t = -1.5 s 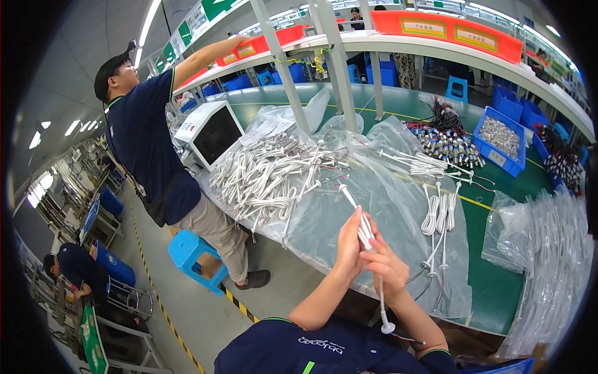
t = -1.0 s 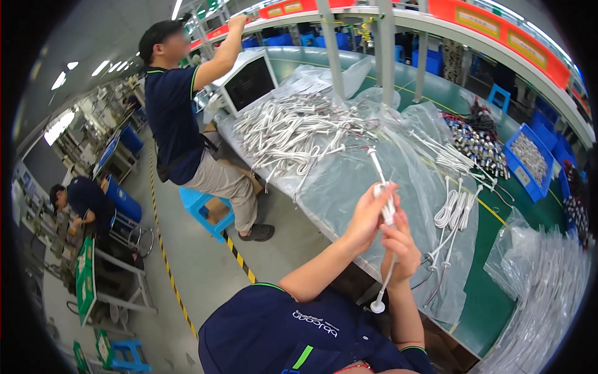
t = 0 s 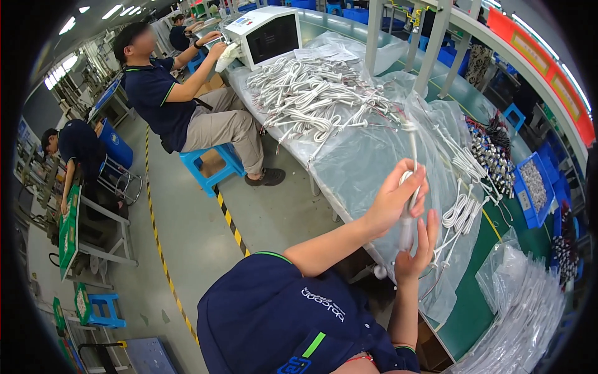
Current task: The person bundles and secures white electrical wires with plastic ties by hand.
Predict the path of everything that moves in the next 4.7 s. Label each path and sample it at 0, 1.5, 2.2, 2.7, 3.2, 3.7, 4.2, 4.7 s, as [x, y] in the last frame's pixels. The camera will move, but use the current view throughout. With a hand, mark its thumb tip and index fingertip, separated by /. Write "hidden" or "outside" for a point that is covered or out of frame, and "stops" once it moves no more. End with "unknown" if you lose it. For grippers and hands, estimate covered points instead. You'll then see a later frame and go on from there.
coiled white cable bundle: [408, 201] [363, 175] [381, 169] [379, 175] [376, 163] [337, 170] [312, 149] [321, 154]
left hand: [417, 169]/[420, 176] [354, 200]/[358, 192] [347, 166]/[361, 167] [347, 200]/[354, 179] [299, 177]/[302, 168] [314, 161]/[324, 163] [297, 133]/[297, 129] [275, 119]/[280, 117]
right hand: [412, 231]/[416, 218] [396, 172]/[386, 170] [356, 187]/[382, 169] [370, 184]/[378, 175] [404, 178]/[404, 169] [344, 195]/[364, 187] [354, 189]/[355, 182] [365, 201]/[370, 197]

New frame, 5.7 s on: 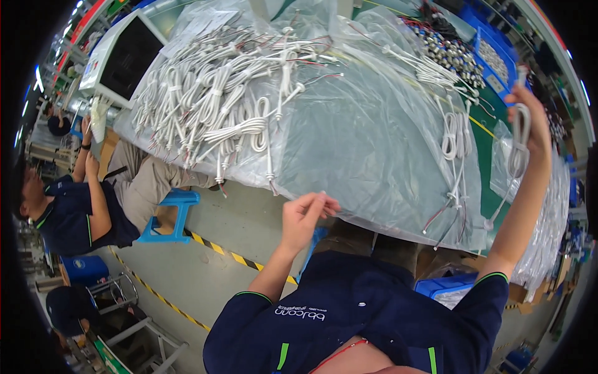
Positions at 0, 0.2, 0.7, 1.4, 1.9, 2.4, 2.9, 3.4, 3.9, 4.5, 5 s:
coiled white cable bundle: [520, 140] [473, 138] [468, 128] [468, 128] [468, 128] [468, 128] [468, 128] [468, 128] [468, 128] hidden hidden
coiled white cable bundle: [235, 131] [235, 131] [247, 98] [337, 149] [352, 152] [396, 161] [414, 162] [436, 200] [439, 196] [447, 197] [467, 211]
left hand: [324, 197]/[335, 201] [282, 162]/[280, 155] [259, 114]/[235, 98] [320, 169]/[303, 99] [345, 168]/[336, 141] [360, 186]/[353, 169] [390, 182]/[385, 172] [408, 235]/[395, 219] [414, 227]/[406, 216] [424, 225]/[420, 205] [456, 227]/[448, 176]
right hand: [519, 90]/[512, 93] [464, 97]/[468, 99] [378, 127]/[374, 109] [386, 135]/[342, 92] [384, 140]/[386, 125] [425, 146]/[416, 125] [440, 149]/[427, 132] [462, 177]/[468, 165] [470, 175]/[467, 161] [479, 175]/[480, 161] [493, 188]/[480, 158]

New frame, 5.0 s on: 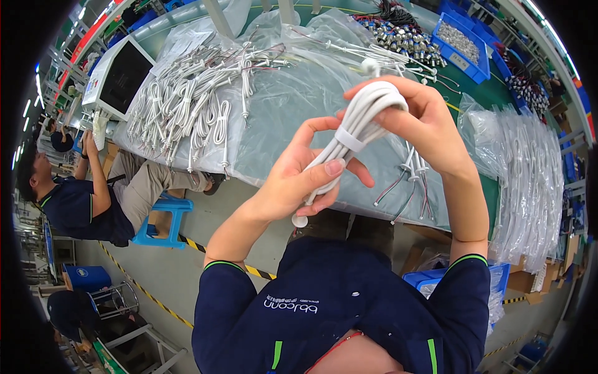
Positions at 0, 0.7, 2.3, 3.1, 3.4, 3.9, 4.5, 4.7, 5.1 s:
coiled white cable bundle: [348, 139] [342, 140] [336, 175] [345, 167] [357, 165] [374, 120] [345, 149] [332, 166] [341, 180]
left hand: [341, 159]/[343, 122] [318, 137]/[363, 133] [332, 173]/[343, 195] [337, 142]/[361, 182] [337, 134]/[367, 169] [317, 88]/[388, 113] [318, 144]/[327, 101] [311, 155]/[343, 126] [346, 154]/[362, 154]
right hand: [379, 114]/[357, 91] [385, 119]/[363, 106] [391, 162]/[361, 146] [375, 108]/[358, 126] [368, 121]/[357, 124] [393, 92]/[382, 88] [378, 145]/[368, 146] [379, 141]/[364, 106] [365, 108]/[331, 119]

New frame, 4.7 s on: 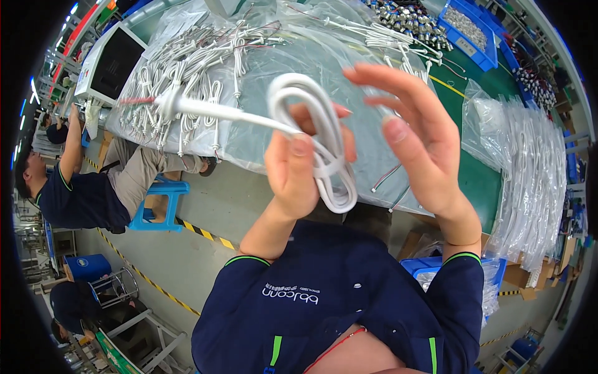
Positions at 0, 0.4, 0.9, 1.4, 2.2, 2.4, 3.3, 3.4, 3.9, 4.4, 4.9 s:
coiled white cable bundle: [322, 154] [337, 170] [339, 86] [295, 144] [381, 154] [398, 161] [296, 143] [299, 141] [501, 135] [406, 86] [402, 80]
coiled white cable bundle: [240, 55] [240, 55] [240, 55] [240, 55] [240, 55] [240, 55] [240, 55] [240, 55] [240, 55] [240, 55] [253, 16]
left hand: [297, 142]/[337, 108] [340, 140]/[359, 139] [322, 156]/[303, 139] [298, 132]/[282, 122] [343, 154]/[261, 83] [340, 163]/[263, 82] [199, 147]/[209, 127] [201, 146]/[212, 126] [375, 162]/[389, 167] [247, 86]/[242, 78] [238, 31]/[250, 37]
right hand: [378, 127]/[362, 85] [363, 88]/[323, 100] [395, 72]/[390, 54] [332, 118]/[338, 92] [378, 148]/[377, 128] [377, 164]/[393, 131] [398, 116]/[369, 106] [401, 116]/[369, 109] [525, 129]/[519, 102] [394, 79]/[413, 65] [367, 132]/[365, 111]

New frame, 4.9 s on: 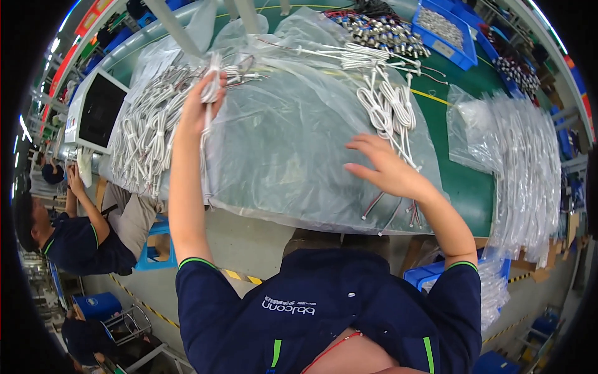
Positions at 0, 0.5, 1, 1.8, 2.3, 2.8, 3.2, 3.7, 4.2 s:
coiled white cable bundle: [212, 82] [316, 176] [348, 170] [333, 167] [325, 183] [322, 184] [329, 184] [324, 190] [321, 229]
left hand: [211, 75]/[223, 79] [306, 206]/[308, 184] [311, 202]/[299, 148] [335, 180]/[323, 172] [332, 191]/[315, 189] [333, 189]/[320, 189] [337, 192]/[323, 189] [336, 203]/[327, 194] [328, 247]/[328, 225]
right hand: [351, 166]/[347, 143] [339, 161]/[329, 145] [410, 162]/[383, 118] [356, 160]/[357, 137] [361, 171]/[352, 151] [366, 171]/[346, 147] [367, 169]/[351, 147] [362, 186]/[346, 157] [362, 253]/[323, 229]

